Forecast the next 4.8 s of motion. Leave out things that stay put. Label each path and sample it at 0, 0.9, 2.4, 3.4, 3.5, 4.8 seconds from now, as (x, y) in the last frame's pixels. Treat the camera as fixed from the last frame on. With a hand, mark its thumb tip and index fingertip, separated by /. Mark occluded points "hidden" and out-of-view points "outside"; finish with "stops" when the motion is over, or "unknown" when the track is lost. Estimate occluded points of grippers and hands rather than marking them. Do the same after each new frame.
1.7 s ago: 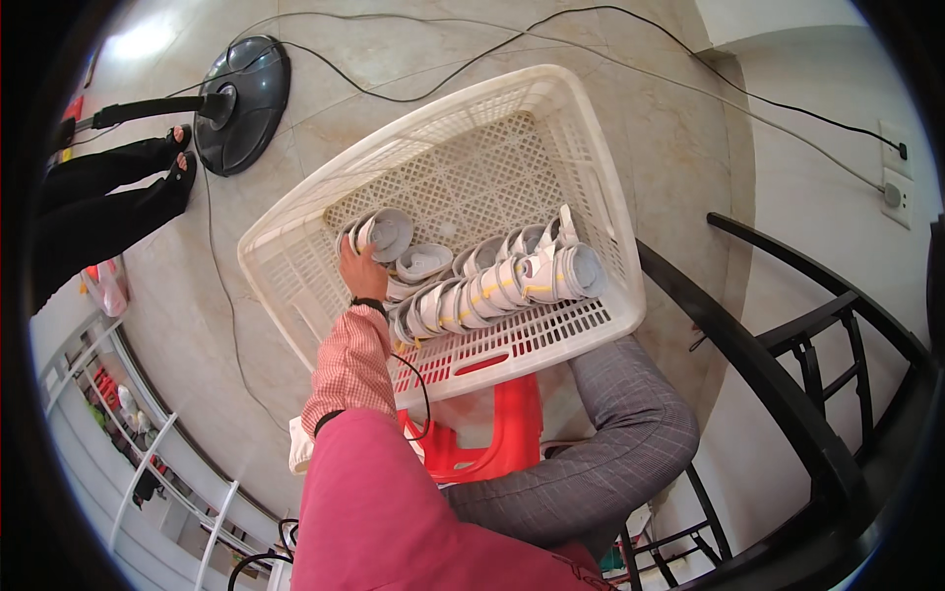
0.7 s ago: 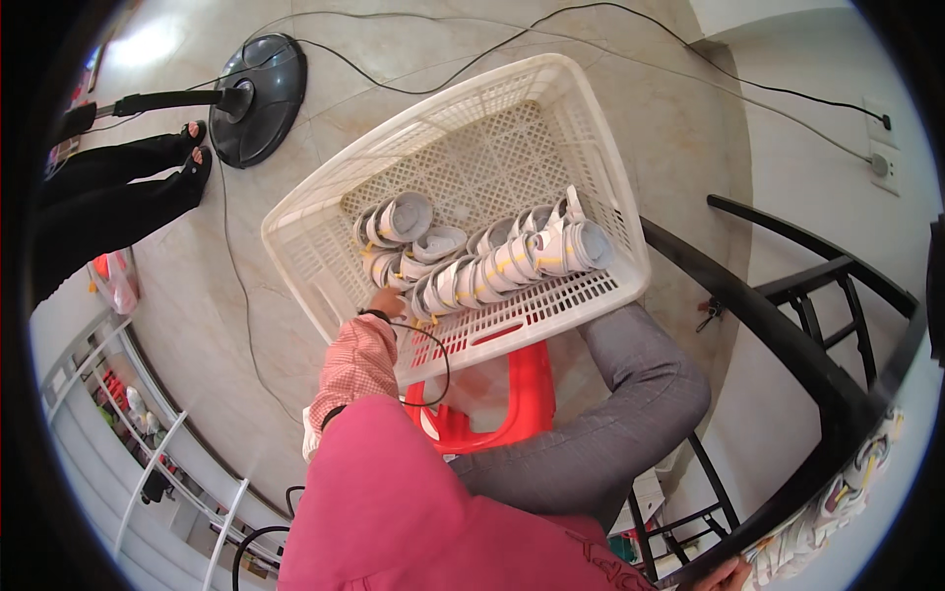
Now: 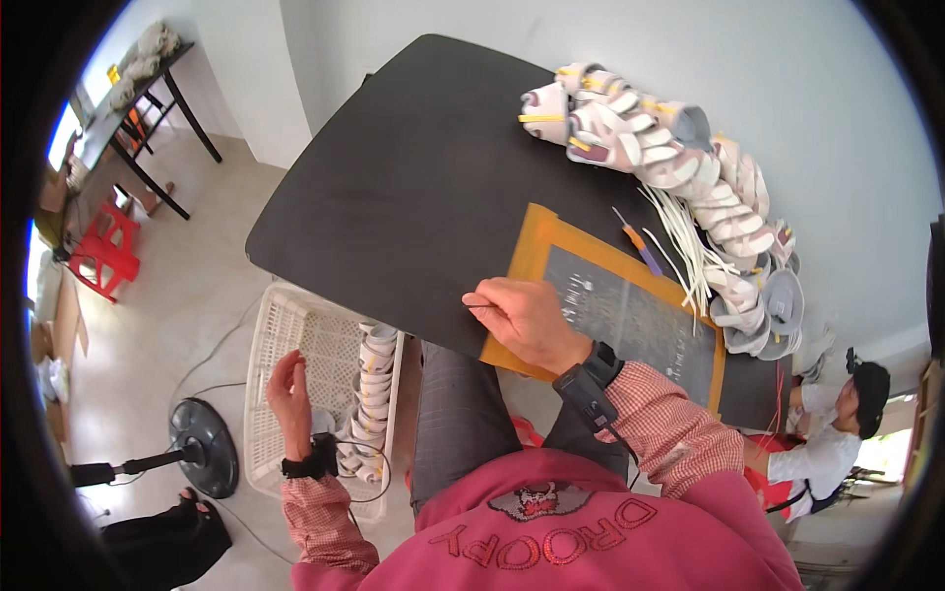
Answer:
white and pink shoe upper: (545, 114) (545, 114) (559, 297) (579, 279) (583, 285) (640, 338)
flat white elastic lace: hidden hidden hidden (647, 310) (653, 316) (678, 372)
green-handled lacing tool: (483, 306) (637, 367) hidden hidden hidden hidden
left hand: (300, 368)/(299, 357) (577, 305)/(582, 281) (572, 305)/(558, 272) (580, 293)/(572, 244) (582, 296)/(574, 247) (649, 336)/(643, 325)
right hand: (477, 307)/(496, 312) (639, 365)/(642, 368) (647, 247)/(648, 246) (623, 341)/(609, 325) (630, 344)/(614, 327) (689, 342)/(685, 330)

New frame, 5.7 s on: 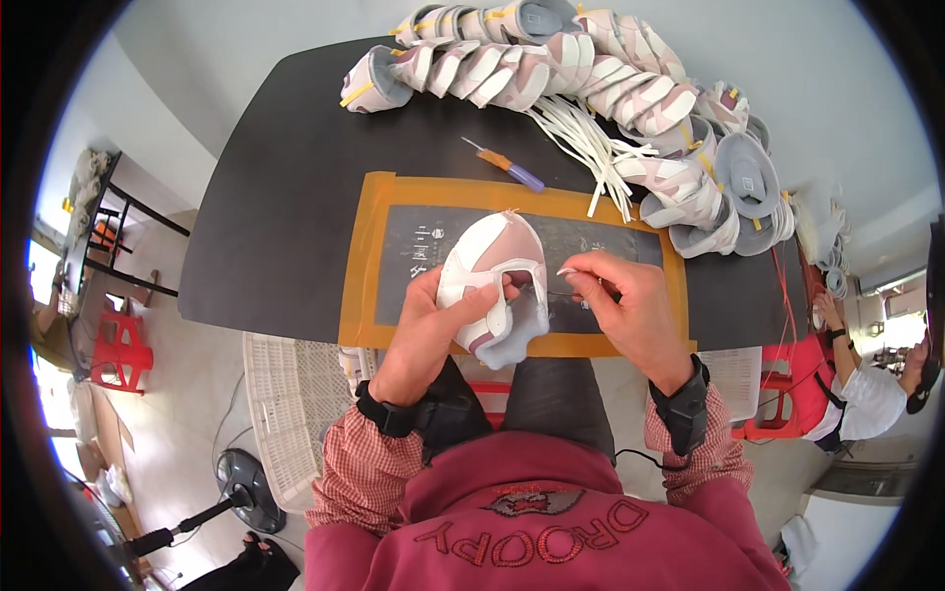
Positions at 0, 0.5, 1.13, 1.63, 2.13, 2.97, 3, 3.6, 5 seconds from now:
white and pink shoe upper: (496, 285) (505, 290) (506, 292) (503, 290) (501, 287) (506, 282) (506, 282) (509, 280) (517, 269)
flat white elastic lace: (567, 272) (525, 300) (523, 294) (524, 290) (613, 275) (610, 273) (610, 274) (617, 271) (622, 284)
green-handled lacing tool: hidden hidden hidden hidden (587, 314) (573, 312) (574, 311) (560, 305) hidden
left hand: (493, 287)/(501, 273) (508, 303)/(513, 277) (512, 305)/(518, 283) (507, 299)/(512, 279) (505, 298)/(509, 282) (516, 301)/(509, 275) (518, 301)/(509, 274) (510, 287)/(508, 266) (505, 273)/(512, 247)
right hand: (571, 282)/(569, 267) (543, 305)/(547, 303) (538, 300)/(539, 302) (549, 291)/(549, 286) (556, 305)/(545, 292) (546, 303)/(541, 291) (545, 303)/(542, 291) (539, 295)/(544, 296) (527, 288)/(532, 287)

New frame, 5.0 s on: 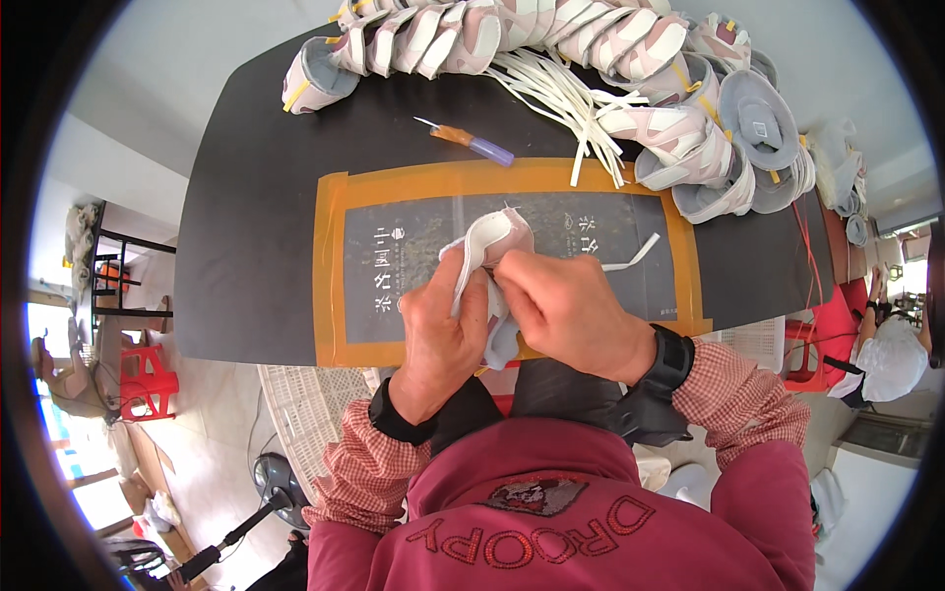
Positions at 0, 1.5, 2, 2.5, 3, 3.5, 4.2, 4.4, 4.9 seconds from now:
flat white elastic lace: (616, 267) (586, 242) (561, 229) (602, 216) (585, 229) (569, 222) (562, 239) (560, 237) (575, 226)
green-handled lacing tool: hidden hidden hidden (591, 275) (563, 289) (562, 303) (570, 304) (565, 295) (573, 293)
left hand: (477, 270)/(481, 239) (466, 265)/(470, 233) (466, 259)/(468, 237) (487, 266)/(479, 239) (500, 284)/(492, 266) (489, 285)/(486, 273) (482, 283)/(477, 274) (477, 281)/(472, 272) (466, 282)/(465, 274)
right hand: (504, 284)/(509, 282) (500, 294)/(497, 280) (539, 287)/(536, 264) (549, 269)/(544, 261) (535, 285)/(523, 267) (540, 298)/(521, 267) (538, 298)/(517, 274) (537, 295)/(518, 268) (546, 287)/(509, 248)

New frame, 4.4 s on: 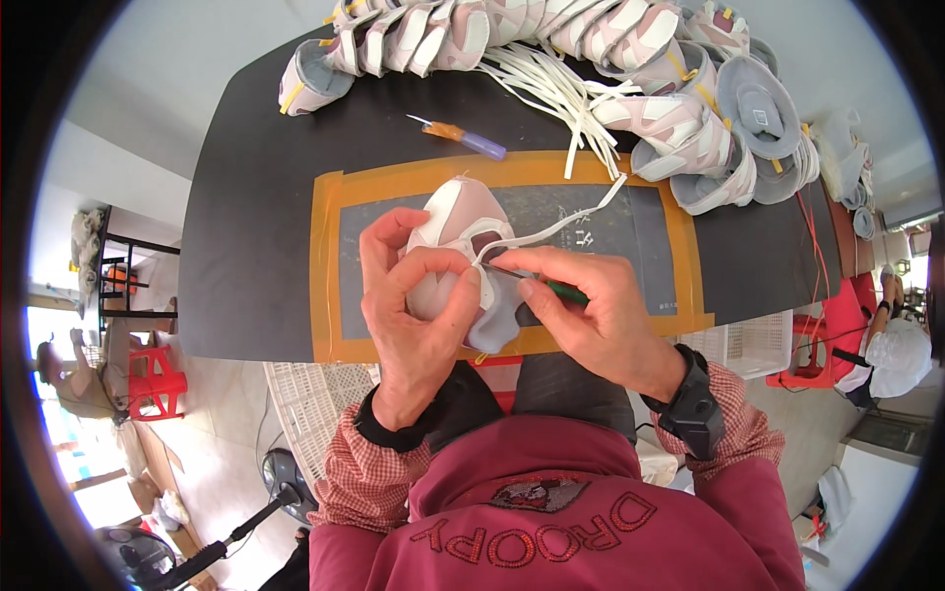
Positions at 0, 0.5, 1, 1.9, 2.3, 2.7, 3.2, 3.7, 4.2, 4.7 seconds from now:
white and pink shoe upper: (464, 251) (464, 256) (468, 258) (459, 270) (462, 274) (462, 275) (461, 273) (461, 273) (460, 273) (467, 266)
flat white elastic lace: (552, 230) (567, 219) (593, 213) (599, 210) (601, 209) (602, 211) (599, 213) (598, 215) stops
left hand: (469, 276)/(463, 267) (458, 278)/(456, 269) (460, 289)/(454, 275) (466, 286)/(450, 263) (461, 290)/(457, 269) (463, 293)/(460, 262) (463, 284)/(461, 262) (462, 283)/(463, 263) (465, 283)/(461, 260) (478, 276)/(473, 244)
right hand: (529, 290)/(509, 263) (538, 281)/(500, 242) (526, 290)/(497, 278) (527, 284)/(498, 277) (527, 289)/(495, 279) (528, 294)/(495, 283) (531, 297)/(505, 285) (528, 292)/(500, 277) (525, 291)/(501, 277) (517, 278)/(510, 269)

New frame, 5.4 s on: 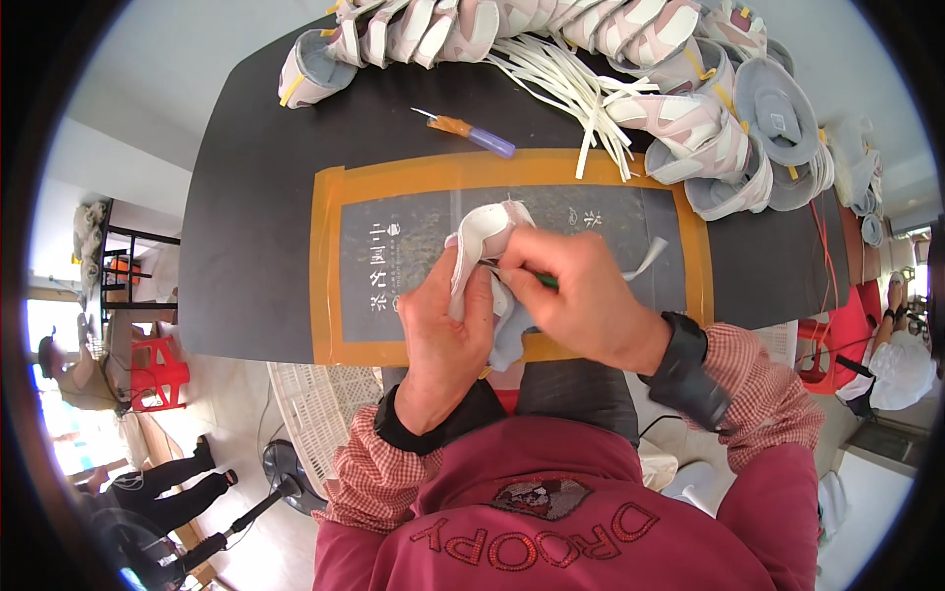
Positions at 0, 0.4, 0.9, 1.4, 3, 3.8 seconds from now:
white and pink shoe upper: (484, 266) (487, 259) (487, 259) (484, 264) (537, 281) (555, 289)
flat white elastic lace: (639, 270) (634, 235) (606, 221) (567, 213) (576, 203) (569, 209)
left hand: (479, 268)/(479, 234) (475, 263)/(469, 232) (475, 263)/(472, 234) (470, 266)/(470, 236) (541, 358)/(548, 292) (554, 340)/(529, 305)
right hand: (513, 276)/(521, 276) (524, 278)/(504, 261) (515, 269)/(511, 263) (511, 274)/(502, 264) (579, 329)/(565, 300) (586, 320)/(576, 281)

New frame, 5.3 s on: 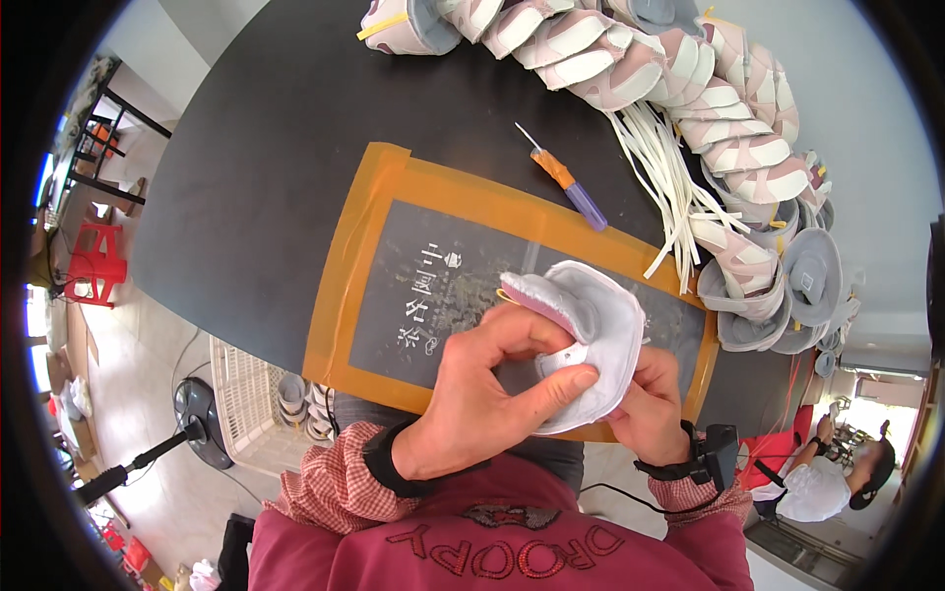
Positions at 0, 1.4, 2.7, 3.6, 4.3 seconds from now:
white and pink shoe upper: (583, 340) (538, 309) (539, 290) (551, 303) (520, 296)
flat white elastic lace: hidden hidden (685, 335) (665, 316) (574, 290)
green-handled lacing tool: hidden (598, 317) (549, 312) (622, 357) hidden
left hand: (587, 382)/(573, 362) (511, 317)/(546, 283) (524, 307)/(528, 277) (524, 329)/(559, 314) (493, 288)/(501, 276)
right hand: (605, 367)/(586, 384) (556, 317)/(541, 314) (562, 334)/(553, 306) (585, 339)/(570, 319) (564, 188)/(577, 178)

